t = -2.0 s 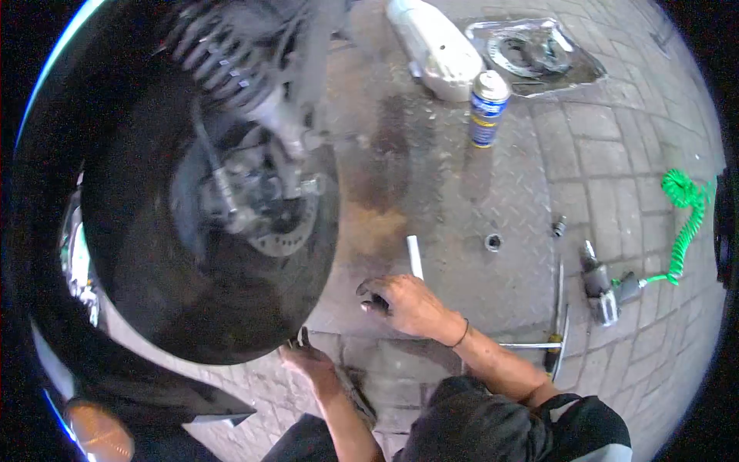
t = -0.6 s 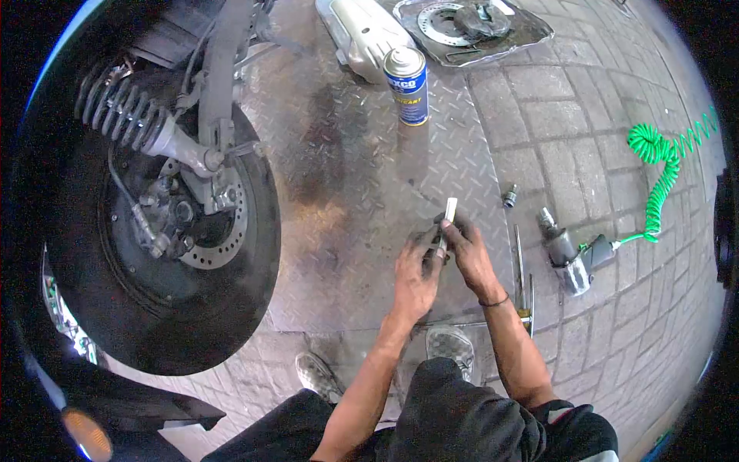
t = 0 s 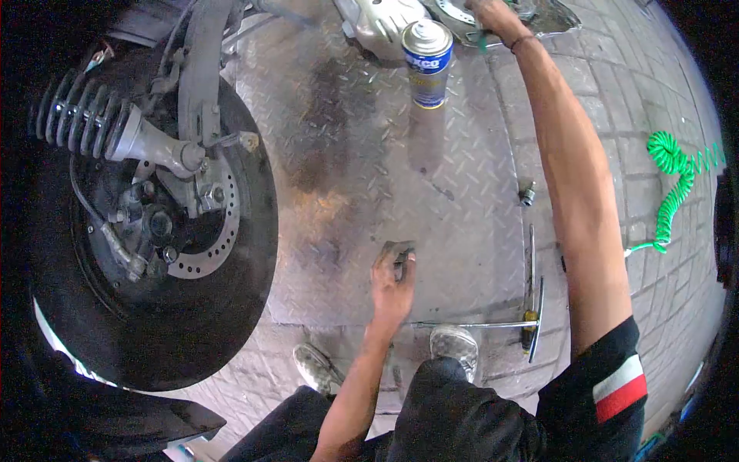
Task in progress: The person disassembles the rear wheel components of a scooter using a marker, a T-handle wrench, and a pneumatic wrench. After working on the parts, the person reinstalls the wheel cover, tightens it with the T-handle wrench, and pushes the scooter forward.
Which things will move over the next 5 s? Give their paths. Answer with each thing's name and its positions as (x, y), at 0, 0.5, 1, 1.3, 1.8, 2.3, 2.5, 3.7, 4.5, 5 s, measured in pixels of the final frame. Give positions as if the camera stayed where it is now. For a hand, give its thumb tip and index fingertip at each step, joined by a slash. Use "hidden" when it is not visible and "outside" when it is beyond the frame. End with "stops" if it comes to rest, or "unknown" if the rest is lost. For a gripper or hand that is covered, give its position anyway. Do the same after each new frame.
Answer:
white marker with green end: (482, 35) (501, 101) hidden hidden hidden hidden hidden hidden hidden hidden
blue and yellow spray can: (427, 66) (427, 66) (427, 66) (427, 66) (427, 66) (427, 66) (427, 66) (602, 129) (595, 129) (595, 129)
silver wheel cover: (383, 23) (383, 23) (383, 23) (383, 23) (383, 23) (383, 23) (383, 23) outside (380, 124) (307, 115)
left hand: (412, 257)/(412, 249) (383, 270)/(378, 261) (416, 234)/(415, 220) (424, 222)/(428, 213) (366, 199)/(354, 191) (381, 195)/(366, 178) (382, 193)/(368, 178) (358, 16)/(353, 24) (368, 195)/(353, 175) (412, 342)/(350, 273)
right hand: (475, 17)/(477, 18) (507, 115)/(500, 97) unknown

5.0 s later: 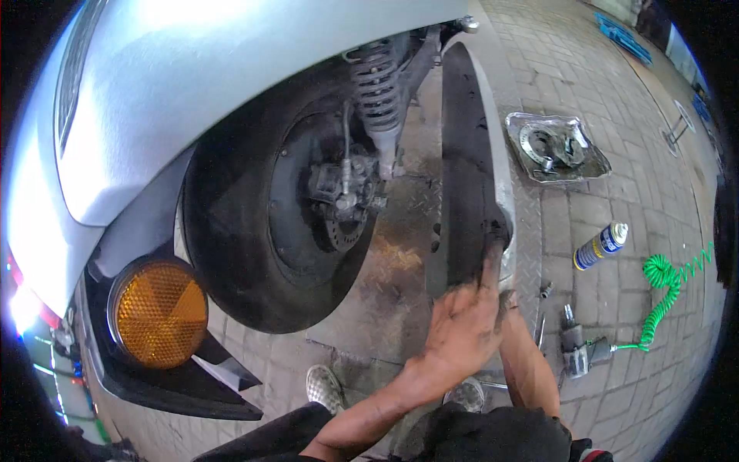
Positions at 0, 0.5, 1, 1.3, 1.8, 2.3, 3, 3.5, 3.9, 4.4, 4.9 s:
silver wheel cover: (473, 185) (435, 177) (410, 171) (410, 167) (412, 171) (412, 174) (417, 158) (415, 154) (419, 149) (428, 141) (419, 150)
left hand: (504, 302)/(487, 256) (435, 281)/(407, 260) (386, 277)/(347, 262) (396, 278)/(372, 265) (393, 279)/(368, 267) (390, 277)/(367, 266) (401, 256)/(373, 241) (401, 249)/(372, 233) (399, 249)/(375, 236) (400, 247)/(375, 234) (400, 245)/(380, 231)
right hand: (501, 257)/(478, 249) (462, 226)/(443, 207) (440, 209)/(433, 178) (439, 208)/(432, 179) (440, 209)/(434, 178) (441, 215)/(440, 187) (452, 188)/(440, 167) (446, 184)/(441, 165) (448, 194)/(457, 194) (454, 186)/(461, 182) (468, 189)/(468, 189)

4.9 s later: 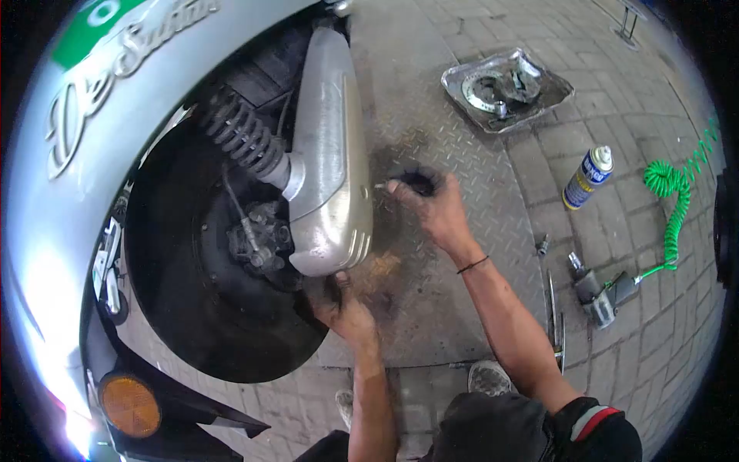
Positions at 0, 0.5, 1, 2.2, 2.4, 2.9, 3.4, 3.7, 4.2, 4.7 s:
silver wheel cover: (330, 164) (348, 150) (325, 154) (351, 154) (349, 155) (346, 157) (339, 179) (334, 175) (329, 170) (327, 170)
T-handle wrench: (560, 352) (560, 352) (560, 352) (560, 352) (560, 352) (560, 352) (500, 365) (527, 321) (456, 179) (443, 172)
small metal bolt: (382, 186) (405, 197) (358, 197) (362, 193) stops
left hand: (342, 270)/(322, 260) (340, 267)/(309, 262) (317, 289)/(302, 279) (335, 269)/(317, 261) (337, 270)/(323, 263) (342, 270)/(313, 258) (338, 267)/(325, 262) (333, 268)/(319, 263) (337, 272)/(322, 262) (339, 271)/(317, 262)
right hand: (394, 184)/(399, 183) (421, 189)/(418, 192) (377, 200)/(379, 186) (375, 198)/(375, 184) (375, 196)/(377, 182) (394, 202)/(398, 192) (531, 370)/(534, 357) (554, 328)/(552, 315) (498, 183)/(491, 171) (475, 165)/(479, 158)

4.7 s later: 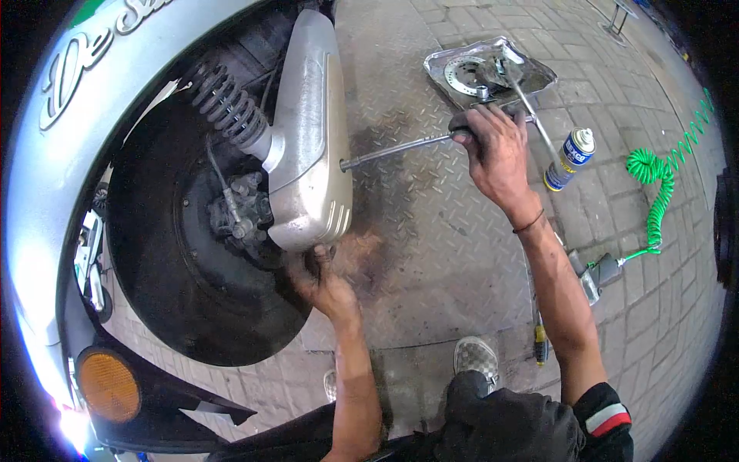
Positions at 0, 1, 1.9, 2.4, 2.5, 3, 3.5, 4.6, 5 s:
silver wheel cover: (311, 141) (309, 139) (321, 163) hidden hidden hidden (315, 135) stops
T-handle wrench: (427, 142) (426, 148) (408, 150) hidden hidden hidden (481, 151) (463, 158) (457, 149)
left hand: (322, 245)/(299, 237) (322, 246)/(302, 236) (325, 242)/(309, 233) (404, 273)/(400, 264) (405, 273)/(401, 264) (412, 284)/(414, 277) (384, 231)/(390, 224) (456, 148)/(464, 144) (450, 146)/(465, 137)
right hand: (458, 138)/(462, 131) (434, 153)/(436, 141) (419, 147)/(408, 135) (433, 136)/(427, 133) (439, 138)/(434, 135) (405, 144)/(405, 134) (372, 166)/(368, 151) (575, 157)/(560, 165) (525, 151)/(536, 142)

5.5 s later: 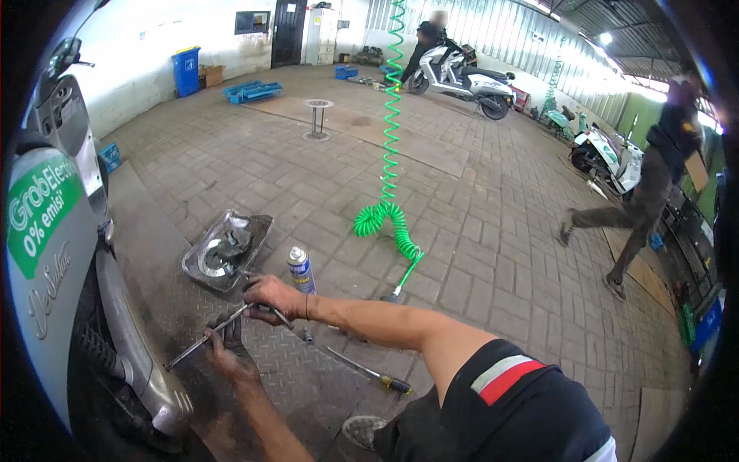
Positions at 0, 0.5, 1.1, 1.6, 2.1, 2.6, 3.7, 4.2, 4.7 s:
T-handle wrench: (217, 328) (244, 354) (272, 389) (272, 391) (282, 383) (269, 343) (224, 249) stops
yellow and black screwdriver: (375, 374) (375, 374) (375, 374) (371, 373) (316, 382) (271, 355) (212, 252) stops
left hand: (207, 329)/(215, 319) (235, 349)/(247, 348) (271, 383)/(271, 386) (272, 384)/(277, 389) (274, 377)/(288, 382) (238, 378)/(231, 378) (261, 390)/(252, 392) (283, 361)/(279, 356) (269, 374)/(264, 371)
right hand: (247, 314)/(255, 306) (306, 346)/(285, 342) (318, 343)/(308, 339) (361, 368)/(365, 361) (299, 374)/(303, 376) (257, 342)/(269, 345) (280, 331)/(270, 334) (339, 330)/(340, 325) (333, 332)/(334, 327)

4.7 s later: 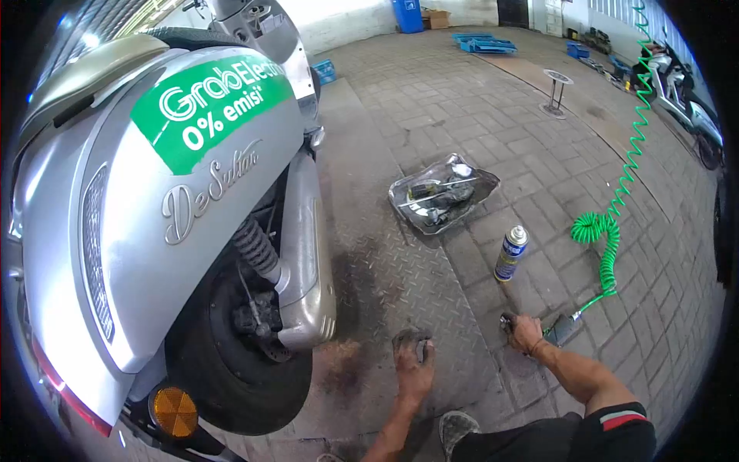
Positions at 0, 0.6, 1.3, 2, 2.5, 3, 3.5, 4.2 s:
pneumatic impact wrench: (547, 335) (547, 335) (547, 335) (536, 346) (535, 357) (563, 429) hidden (657, 134)
green coiled air hose: (597, 229) (597, 229) (597, 229) (597, 229) (596, 223) (613, 320) (661, 278) (666, 126)
chrome impact socket: (507, 321) (505, 321) (454, 208) hidden hidden hidden hidden hidden
left hand: (430, 343)/(427, 336) (434, 343)/(433, 338) (432, 348)/(431, 342) (443, 343)/(444, 335) (418, 370)/(416, 363) outside unknown
right hand: (507, 328)/(510, 322) (506, 327)/(508, 321) (457, 231)/(453, 233) (557, 330)/(549, 321) (563, 373)/(559, 356) (596, 433)/(599, 428) unknown

